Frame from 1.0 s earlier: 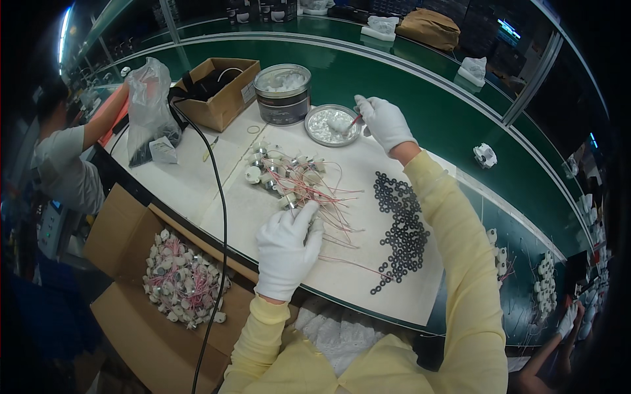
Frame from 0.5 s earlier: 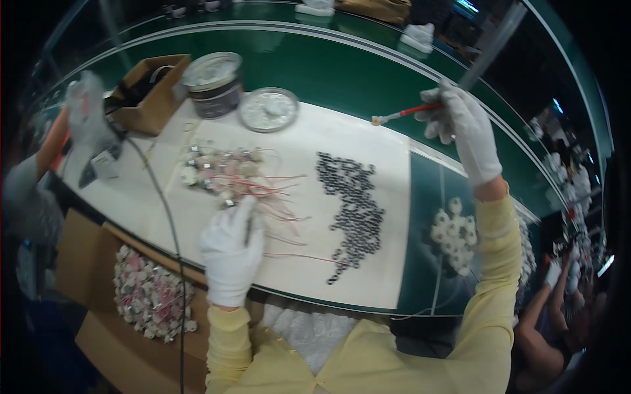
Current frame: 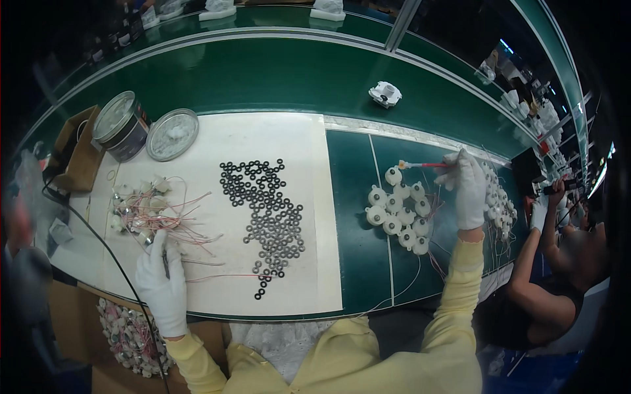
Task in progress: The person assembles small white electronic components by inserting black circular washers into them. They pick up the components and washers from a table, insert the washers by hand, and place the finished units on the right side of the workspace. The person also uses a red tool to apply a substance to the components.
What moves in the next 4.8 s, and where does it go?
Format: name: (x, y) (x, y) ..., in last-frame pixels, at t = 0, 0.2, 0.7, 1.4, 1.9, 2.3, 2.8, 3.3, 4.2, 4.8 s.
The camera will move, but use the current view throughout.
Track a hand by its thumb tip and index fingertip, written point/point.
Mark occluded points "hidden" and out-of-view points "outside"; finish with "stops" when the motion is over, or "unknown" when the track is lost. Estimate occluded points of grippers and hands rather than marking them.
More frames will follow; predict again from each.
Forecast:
red-handled brush: (426, 165) (419, 170) (416, 171) (414, 170) (413, 171) (414, 172) (409, 182) (397, 191) (413, 192) (413, 193)
right hand: (462, 152)/(444, 159) (454, 157)/(437, 163) (446, 158)/(428, 165) (442, 158)/(426, 163) (442, 159)/(426, 166) (443, 161)/(428, 166) (447, 164)/(427, 172) (428, 171)/(413, 182) (443, 168)/(428, 178) (440, 169)/(427, 180)

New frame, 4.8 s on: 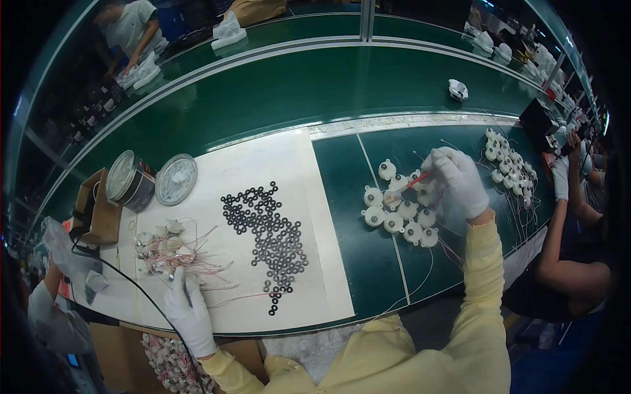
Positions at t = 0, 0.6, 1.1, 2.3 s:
red-handled brush: (411, 183) (420, 176) (421, 165) (447, 156)
right hand: (434, 151)/(424, 166) (444, 146)/(433, 161) (445, 138)/(433, 151) (469, 121)/(458, 140)

